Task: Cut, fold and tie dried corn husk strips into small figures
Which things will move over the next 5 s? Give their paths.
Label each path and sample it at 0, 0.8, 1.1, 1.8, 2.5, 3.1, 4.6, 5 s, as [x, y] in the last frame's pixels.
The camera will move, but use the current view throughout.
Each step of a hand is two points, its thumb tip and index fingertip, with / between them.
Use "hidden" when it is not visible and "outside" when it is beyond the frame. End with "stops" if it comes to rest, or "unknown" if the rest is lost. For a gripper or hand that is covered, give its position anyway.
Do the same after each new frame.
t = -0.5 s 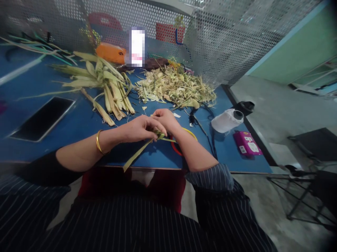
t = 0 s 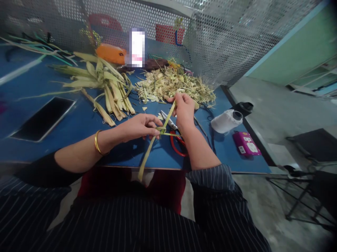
woven corn husk strips: [163, 131] [157, 124] [148, 111] [148, 107] [146, 105] [144, 106] [143, 103] [147, 106]
left hand: [161, 134]/[163, 129] [162, 127]/[156, 131] [153, 112]/[148, 116] [153, 108]/[146, 112] [153, 104]/[153, 105] [150, 99]/[148, 100] [149, 101]/[146, 104] [149, 99]/[151, 110]
right hand: [177, 89]/[174, 100] [175, 87]/[171, 91] [156, 112]/[156, 116] [165, 99]/[162, 102] [141, 112]/[143, 122] [139, 117]/[139, 129] [155, 111]/[159, 120] [157, 102]/[155, 109]

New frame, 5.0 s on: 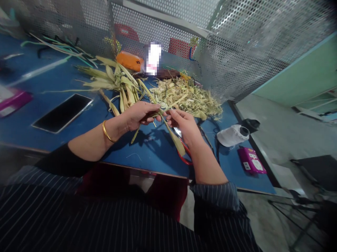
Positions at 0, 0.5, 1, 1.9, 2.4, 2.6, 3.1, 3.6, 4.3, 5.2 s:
woven corn husk strips: [161, 112] [166, 121] [161, 104] [162, 109] [161, 109] [162, 108] [159, 108] [162, 108] [166, 107] [163, 111]
left hand: [164, 106]/[164, 116] [169, 121]/[165, 126] [163, 106]/[165, 105] [167, 110]/[168, 109] [165, 109]/[166, 107] [164, 105]/[167, 107] [164, 108]/[162, 109] [165, 110]/[166, 107] [165, 115]/[168, 104] [163, 111]/[164, 112]
right hand: [171, 110]/[167, 116] [172, 109]/[172, 116] [162, 116]/[160, 120] [160, 120]/[159, 126] [157, 122]/[156, 128] [157, 119]/[156, 128] [175, 110]/[171, 112] [162, 112]/[161, 120] [176, 109]/[173, 116] [167, 117]/[169, 124]

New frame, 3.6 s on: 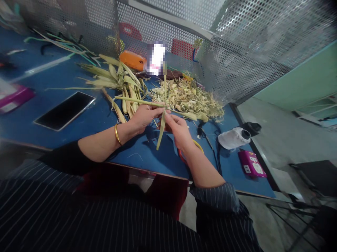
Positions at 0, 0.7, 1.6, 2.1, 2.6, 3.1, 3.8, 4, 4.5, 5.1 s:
woven corn husk strips: [165, 109] [168, 108] [166, 112] [165, 114] [169, 136] [156, 114] [156, 111] [159, 114] [166, 117] [169, 115]
left hand: [168, 110]/[169, 107] [168, 116]/[171, 105] [166, 111]/[166, 112] [165, 110]/[166, 115] [174, 137]/[174, 142] [161, 113]/[162, 113] [161, 105]/[164, 110] [167, 108]/[168, 114] [169, 115]/[167, 115] [171, 114]/[166, 114]
right hand: [165, 112]/[164, 120] [179, 110]/[175, 116] [169, 117]/[171, 124] [174, 113]/[174, 115] [166, 118]/[166, 120] [162, 126]/[160, 125] [156, 128]/[150, 126] [162, 123]/[158, 123] [173, 113]/[174, 114] [173, 111]/[173, 115]

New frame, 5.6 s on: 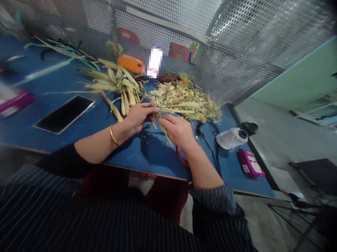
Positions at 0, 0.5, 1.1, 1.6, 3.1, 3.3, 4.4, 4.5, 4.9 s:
woven corn husk strips: [158, 115] [168, 118] [162, 111] [158, 110] [163, 115] [163, 116] [166, 118] stops
left hand: [163, 110]/[159, 109] [169, 123]/[169, 124] [165, 111]/[162, 114] [161, 110]/[158, 109] [165, 118]/[160, 118] [165, 118]/[159, 117] [166, 121]/[163, 120] stops
right hand: [165, 124]/[157, 122] [174, 113]/[174, 117] [174, 115]/[170, 115] [169, 113]/[164, 117] [173, 116]/[172, 108] [187, 111]/[182, 105] [172, 117]/[171, 120] [172, 119]/[169, 120] [171, 121]/[170, 121]

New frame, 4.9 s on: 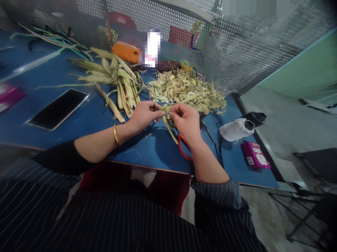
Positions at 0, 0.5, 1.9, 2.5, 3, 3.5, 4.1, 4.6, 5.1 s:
woven corn husk strips: [165, 111] [165, 114] [170, 132] [164, 115] [164, 113] [158, 106] [156, 103] [154, 102] [157, 105]
left hand: [166, 114]/[162, 114] [160, 118]/[161, 122] [172, 138]/[158, 137] [170, 121]/[163, 125] [169, 114]/[164, 118] [165, 104]/[162, 107] [162, 101]/[160, 103] [160, 100]/[158, 103] [163, 104]/[157, 112]
right hand: [170, 113]/[169, 113] [169, 113]/[162, 110] [196, 94]/[186, 102] [169, 107]/[171, 111] [180, 100]/[182, 97] [157, 113]/[157, 121] [152, 122]/[154, 130] [167, 106]/[168, 107] [175, 102]/[169, 108]

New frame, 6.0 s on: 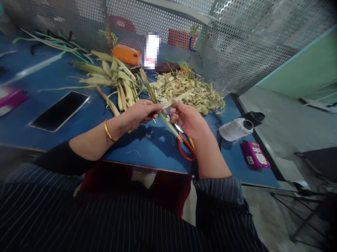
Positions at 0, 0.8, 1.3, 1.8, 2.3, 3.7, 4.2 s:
woven corn husk strips: [160, 109] [162, 110] [165, 120] [167, 126] [167, 126] [161, 105] [156, 100]
left hand: [166, 105]/[162, 115] [165, 108]/[159, 117] [171, 118]/[163, 129] [168, 127]/[162, 134] [168, 128]/[166, 134] [165, 109]/[166, 105] [157, 103]/[158, 104]
right hand: [177, 101]/[171, 106] [175, 100]/[173, 112] [167, 107]/[168, 115] [166, 108]/[167, 116] [167, 106]/[166, 113] [158, 115]/[161, 127] [166, 111]/[169, 111]

